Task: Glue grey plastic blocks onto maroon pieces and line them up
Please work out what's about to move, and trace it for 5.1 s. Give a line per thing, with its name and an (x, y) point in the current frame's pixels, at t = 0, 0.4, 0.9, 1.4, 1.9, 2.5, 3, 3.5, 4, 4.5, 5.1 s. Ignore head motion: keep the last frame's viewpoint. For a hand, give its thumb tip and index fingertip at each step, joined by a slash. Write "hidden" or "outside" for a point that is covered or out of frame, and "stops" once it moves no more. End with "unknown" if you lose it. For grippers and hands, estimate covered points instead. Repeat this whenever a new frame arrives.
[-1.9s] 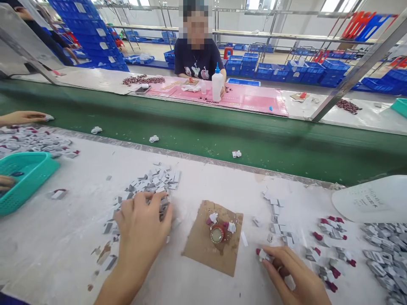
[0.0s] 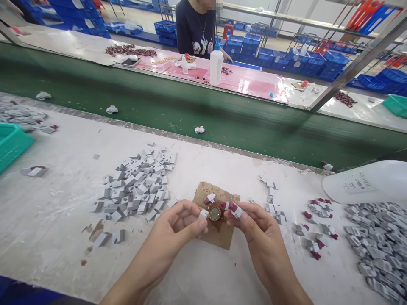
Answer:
maroon and grey piece: (235, 210) (242, 209) (251, 210) (262, 163) (257, 137) (161, 109) stops
grey plastic block: (203, 215) (225, 204) (237, 209) (257, 165) (252, 137) (156, 112) stops
maroon and grey piece: (327, 166) (327, 166) (327, 166) (327, 166) (299, 148) (272, 225) (261, 230) (237, 219) (223, 217) (220, 215) (239, 206)
grey plastic block: hidden hidden hidden hidden hidden hidden hidden (195, 215) (185, 217) (190, 215) (225, 203)
left hand: (209, 216)/(201, 220) (228, 207)/(227, 203) (231, 213)/(234, 209) (248, 167)/(248, 167) (252, 139)/(247, 135) (169, 200)/(172, 192) unknown
right hand: (240, 211)/(235, 207) (244, 208)/(238, 203) (239, 213)/(235, 207) (274, 170)/(269, 163) (280, 154)/(284, 154) (262, 229)/(253, 223) (259, 235)/(250, 230) (235, 221)/(231, 216) (228, 220)/(220, 218) (228, 218)/(217, 218) (241, 207)/(237, 202)

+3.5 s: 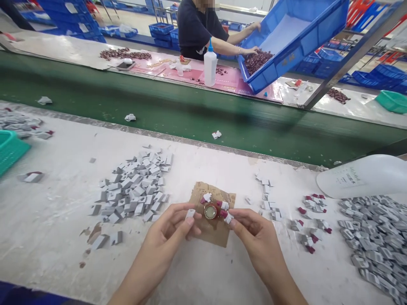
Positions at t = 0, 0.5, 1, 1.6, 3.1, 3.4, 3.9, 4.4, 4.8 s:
maroon and grey piece: (226, 216) (214, 215) (212, 213) (228, 203) (232, 135) stops
grey plastic block: (190, 214) (181, 217) (184, 215) (217, 201) (228, 136) stops
maroon and grey piece: hidden (312, 160) (312, 160) (312, 160) (260, 183) (248, 224) (248, 225) (224, 224) (214, 221)
left hand: (195, 213)/(196, 206) (185, 221)/(186, 218) (188, 215)/(187, 212) (224, 205)/(226, 199) (220, 160)/(219, 152) (155, 200)/(153, 196) (155, 198)/(156, 199) (166, 204)/(164, 196) (170, 202)/(172, 200)
right hand: (228, 219)/(226, 215) (223, 219)/(215, 217) (222, 216)/(212, 216) (233, 204)/(230, 200) (262, 187)/(258, 182) (254, 236)/(244, 231) (252, 230)/(247, 232) (231, 227)/(226, 226) (224, 224)/(216, 224)

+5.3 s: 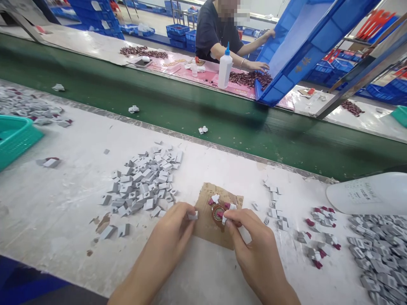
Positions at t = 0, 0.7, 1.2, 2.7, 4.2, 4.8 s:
maroon and grey piece: (224, 218) (241, 207) (242, 209) (252, 139) stops
grey plastic block: (193, 216) (225, 206) (234, 206) (247, 140) stops
maroon and grey piece: hidden hidden hidden (314, 221) (263, 239) (254, 250)
left hand: (191, 218)/(194, 220) (226, 209)/(229, 204) (237, 207)/(241, 206) (223, 164)/(222, 159) (191, 237)/(198, 231) (192, 237)/(200, 227)
right hand: (232, 221)/(221, 220) (246, 208)/(237, 202) (246, 210)/(239, 204) (315, 221)/(312, 223) (261, 242)/(253, 229) (255, 252)/(256, 257)

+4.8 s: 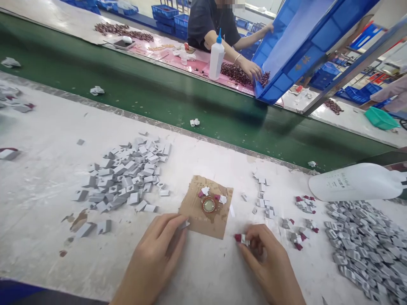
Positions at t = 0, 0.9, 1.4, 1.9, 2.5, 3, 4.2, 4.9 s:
maroon and grey piece: (242, 239) (221, 218) (211, 210) (227, 197) (218, 209) (214, 206) (222, 169) (220, 130)
grey plastic block: (184, 225) (188, 218) (191, 209) (211, 195) (192, 190) (192, 194) (216, 169) (216, 131)
maroon and grey piece: (312, 164) (312, 164) (312, 164) (312, 164) (312, 164) (312, 164) (312, 164) (240, 178)
left hand: (180, 230)/(188, 220) (190, 221)/(194, 214) (196, 213)/(197, 208) (217, 197)/(221, 194) (195, 193)/(194, 188) (196, 197)/(197, 193) (217, 168)/(218, 168) (220, 135)/(215, 131)
right hand: (243, 241)/(244, 246) (232, 224)/(225, 222) (222, 214)/(214, 212) (232, 199)/(227, 197) (225, 211)/(216, 207) (222, 210)/(211, 204) (231, 162)/(225, 159) (237, 180)/(234, 177)

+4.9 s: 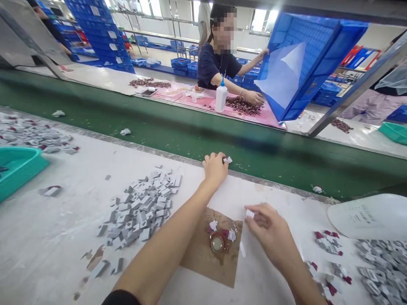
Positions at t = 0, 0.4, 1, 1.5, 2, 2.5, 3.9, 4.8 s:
maroon and grey piece: (228, 159) (130, 140) stops
grey plastic block: (225, 160) (126, 141) stops
maroon and grey piece: (250, 213) (244, 226) (231, 251) (226, 251) (226, 250) (226, 251) (246, 237) (221, 151)
grey plastic block: hidden hidden (194, 223) (208, 241) (195, 247) (191, 260) (231, 229) (216, 151)
maroon and grey piece: (317, 189) (317, 189) (317, 189) (317, 189) (317, 189) (317, 189) (317, 189) (226, 162)
left hand: (229, 163)/(224, 159) (168, 194)/(167, 191) (200, 225)/(200, 220) (197, 242)/(204, 235) (195, 249)/(201, 240) (189, 259)/(194, 263) (234, 228)/(235, 225) (220, 149)/(216, 148)

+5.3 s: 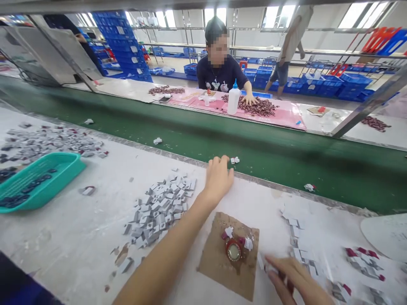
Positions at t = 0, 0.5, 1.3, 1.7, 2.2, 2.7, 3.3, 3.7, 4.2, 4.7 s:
maroon and grey piece: (251, 206) (278, 296) (242, 257) (253, 253) (258, 250) (262, 261) (242, 228) (222, 164) (232, 161) (224, 159)
grey plastic block: hidden hidden (216, 262) (231, 254) (248, 250) (254, 255) (236, 225) (217, 164) (228, 161) (219, 161)
maroon and grey piece: (310, 187) (310, 187) (310, 187) (310, 187) (310, 187) (310, 187) (310, 187) (230, 164) (266, 261) hidden
left hand: (230, 171)/(229, 164) (185, 197)/(184, 195) (212, 266)/(215, 266) (233, 254)/(235, 249) (251, 251)/(253, 247) (256, 255)/(259, 256) (240, 230)/(243, 235) (223, 163)/(220, 164) (228, 163)/(224, 159) (186, 233)/(191, 232)

